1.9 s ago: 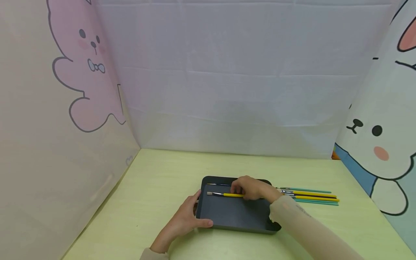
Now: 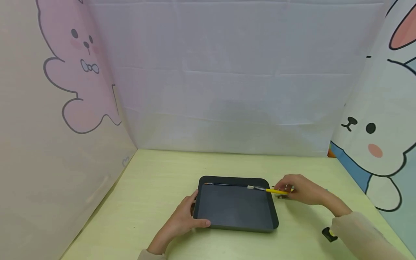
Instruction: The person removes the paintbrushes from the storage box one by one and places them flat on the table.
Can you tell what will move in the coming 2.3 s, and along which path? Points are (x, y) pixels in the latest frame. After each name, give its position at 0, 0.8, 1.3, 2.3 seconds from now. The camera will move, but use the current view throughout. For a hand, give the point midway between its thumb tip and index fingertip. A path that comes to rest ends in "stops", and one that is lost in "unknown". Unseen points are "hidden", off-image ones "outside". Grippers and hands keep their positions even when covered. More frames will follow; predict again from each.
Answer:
yellow flat-tip paintbrush: (275, 191) (302, 197) (306, 200) (305, 200)
right hand: (279, 193) (303, 199) (307, 201) (303, 200)

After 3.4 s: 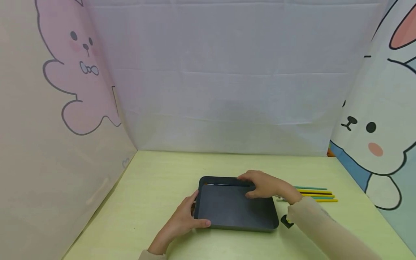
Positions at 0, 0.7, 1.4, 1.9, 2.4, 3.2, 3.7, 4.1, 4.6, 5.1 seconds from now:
thin black paintbrush: (228, 185) (226, 185) (226, 186) (226, 188) (226, 191) (227, 193) (229, 191) (251, 188) (291, 188) (305, 197)
right hand: (240, 187) (228, 191) (227, 194) (228, 195) (230, 196) (233, 194) (236, 191) (259, 188) (297, 191) (313, 201)

